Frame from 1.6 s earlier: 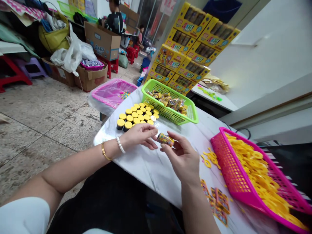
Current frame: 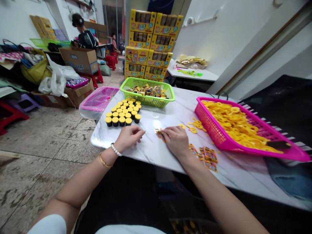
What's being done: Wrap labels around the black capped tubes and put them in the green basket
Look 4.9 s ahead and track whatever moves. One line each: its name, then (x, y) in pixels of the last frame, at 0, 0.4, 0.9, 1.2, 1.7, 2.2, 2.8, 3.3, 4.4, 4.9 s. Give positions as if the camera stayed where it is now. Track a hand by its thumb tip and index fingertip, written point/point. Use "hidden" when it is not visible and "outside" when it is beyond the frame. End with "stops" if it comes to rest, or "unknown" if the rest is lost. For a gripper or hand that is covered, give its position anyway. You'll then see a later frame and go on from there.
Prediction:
yellow printed sleeve label: (159, 133) (159, 132) (160, 133) (161, 133) (140, 140) (149, 146) (139, 143) (141, 141) hidden (130, 141)
left hand: (146, 131)/(143, 136) (155, 132)/(152, 134) (155, 131)/(152, 133) (155, 131)/(153, 133) (136, 139)/(136, 142) (139, 143)/(138, 143) (134, 136)/(132, 142) (133, 136)/(131, 140) unknown
right hand: (163, 131)/(161, 131) (163, 131)/(160, 129) (164, 131)/(162, 130) (166, 128)/(166, 129) (142, 142)/(144, 137) (149, 139)/(154, 141) (147, 132)/(148, 139) (143, 137)/(147, 147) unknown

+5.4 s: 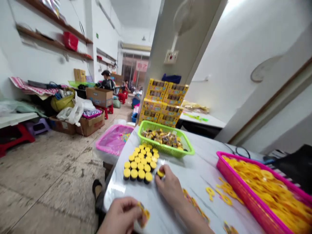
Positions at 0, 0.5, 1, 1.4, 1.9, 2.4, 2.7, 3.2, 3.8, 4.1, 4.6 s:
black tube with yellow cap: (160, 174) (164, 188) (158, 192) (166, 189) (158, 192) (155, 201) (158, 199) (160, 196) (163, 193) (163, 191) (162, 195)
yellow printed sleeve label: (143, 214) (147, 189) (147, 191) (143, 190) (146, 190) (149, 199) (154, 197) (157, 194) (161, 192) (161, 189) (161, 193)
left hand: (144, 202)/(142, 212) (145, 182)/(145, 189) (144, 183)/(143, 191) (143, 186)/(142, 188) (144, 183)/(143, 189) (153, 199)/(150, 184) (160, 197)/(155, 189) (165, 200)/(163, 192) (166, 194)/(166, 192) (165, 188)/(159, 187) (161, 179)/(161, 189)
right hand: (158, 174)/(160, 171) (164, 190)/(163, 181) (160, 197)/(152, 181) (165, 188)/(162, 178) (158, 191)/(158, 185) (158, 208)/(159, 193) (165, 207)/(162, 193) (165, 206)/(164, 193) (164, 200)/(166, 192) (166, 200)/(165, 186) (167, 197)/(163, 189)

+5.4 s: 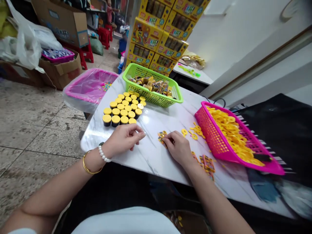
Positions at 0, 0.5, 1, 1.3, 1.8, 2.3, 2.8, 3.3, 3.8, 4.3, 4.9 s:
black tube with yellow cap: (132, 122) (132, 122) (132, 122) (132, 122) (132, 122) (132, 122) (132, 122) (132, 122) (139, 127) (139, 137) (139, 137)
yellow printed sleeve label: (162, 136) (140, 143) (126, 143) (126, 147) (121, 152) (119, 153) (118, 158) (112, 155) (107, 151) (122, 142) (123, 139)
left hand: (146, 135)/(143, 138) (141, 145)/(138, 149) (120, 152)/(116, 152) (122, 151)/(119, 152) (110, 152)/(114, 152) (109, 155)/(112, 154) (109, 157)/(110, 158) (107, 155)/(105, 157) (104, 149)/(103, 148) (121, 138)/(115, 140) (121, 133)/(116, 136)
right hand: (164, 138)/(165, 141) (142, 143)/(146, 141) (122, 150)/(127, 140) (119, 153)/(120, 153) (118, 150)/(118, 155) (115, 154)/(111, 156) (113, 157)/(111, 163) (111, 157)/(115, 161) (135, 130)/(143, 122) (139, 141)/(137, 135) (138, 137)/(138, 134)

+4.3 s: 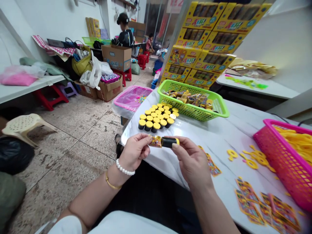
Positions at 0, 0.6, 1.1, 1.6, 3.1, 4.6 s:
black tube with yellow cap: (170, 142) (170, 141) (168, 143) (171, 144) (174, 150) (168, 146)
yellow printed sleeve label: (156, 141) (156, 139) (156, 140) (159, 142) (163, 147) (167, 145)
left hand: (155, 137)/(149, 138) (155, 134)/(150, 136) (157, 136)/(152, 138) (161, 135)/(156, 140) (160, 152)/(157, 132) (172, 149)/(169, 140)
right hand: (171, 143)/(169, 138) (170, 140)/(170, 139) (166, 147)/(172, 139) (170, 142)/(172, 141) (172, 153)/(178, 146) (171, 152)/(173, 146)

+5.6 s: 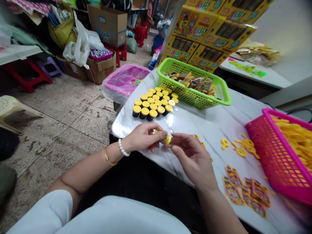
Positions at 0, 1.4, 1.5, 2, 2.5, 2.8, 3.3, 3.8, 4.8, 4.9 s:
black tube with yellow cap: (164, 137) (160, 139) (160, 138) (209, 72) hidden hidden hidden hidden hidden hidden
yellow printed sleeve label: (161, 136) (160, 137) (159, 137) (209, 72) hidden hidden hidden hidden hidden hidden
yellow printed sleeve label: hidden hidden hidden (193, 134) (197, 136) (182, 132) (157, 135) (149, 136) (135, 130) (136, 131)
left hand: (172, 135)/(164, 140) (168, 127)/(159, 139) (167, 126)/(158, 138) (164, 124)/(160, 124) (173, 132)/(165, 135) (176, 136)/(170, 140) (151, 132)/(151, 141) (151, 135)/(153, 137) (143, 127)/(139, 133) (143, 129)/(140, 131)
right hand: (169, 144)/(171, 137) (164, 144)/(164, 136) (163, 143)/(163, 133) (211, 85)/(226, 70) (198, 140)/(197, 143) (186, 143)/(184, 140) (164, 129)/(165, 146) (161, 132)/(160, 150) (151, 118)/(159, 117) (150, 116)/(156, 115)

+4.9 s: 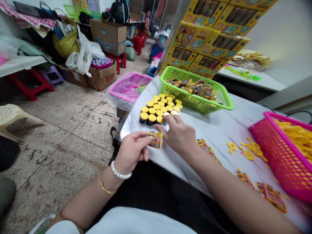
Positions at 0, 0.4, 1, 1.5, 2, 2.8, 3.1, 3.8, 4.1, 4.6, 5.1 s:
black tube with yellow cap: (159, 121) (176, 128) (174, 138) (174, 145) (177, 146) (175, 145) (177, 146) (177, 142) (182, 144) (184, 140) (191, 138)
yellow printed sleeve label: (155, 140) (156, 136) (165, 138) (165, 142) (179, 145) (177, 141) (179, 141) (181, 141) (188, 144) (193, 135) (209, 133)
left hand: (156, 136)/(150, 138) (152, 132)/(153, 134) (161, 133)/(159, 137) (172, 145)/(166, 141) (180, 137)/(172, 136) (188, 144)/(176, 138) (184, 145)/(176, 145) (187, 147)/(175, 141) (188, 138)/(176, 143) (190, 137)/(183, 141) (204, 129)/(187, 140)
right hand: (158, 123)/(164, 121) (178, 129)/(177, 119) (174, 140)/(179, 135) (179, 151)/(179, 139) (180, 151)/(181, 141) (179, 151)/(179, 144) (182, 152)/(185, 143) (178, 150)/(181, 145) (185, 151)/(187, 142) (187, 141)/(183, 139) (195, 143)/(196, 140)

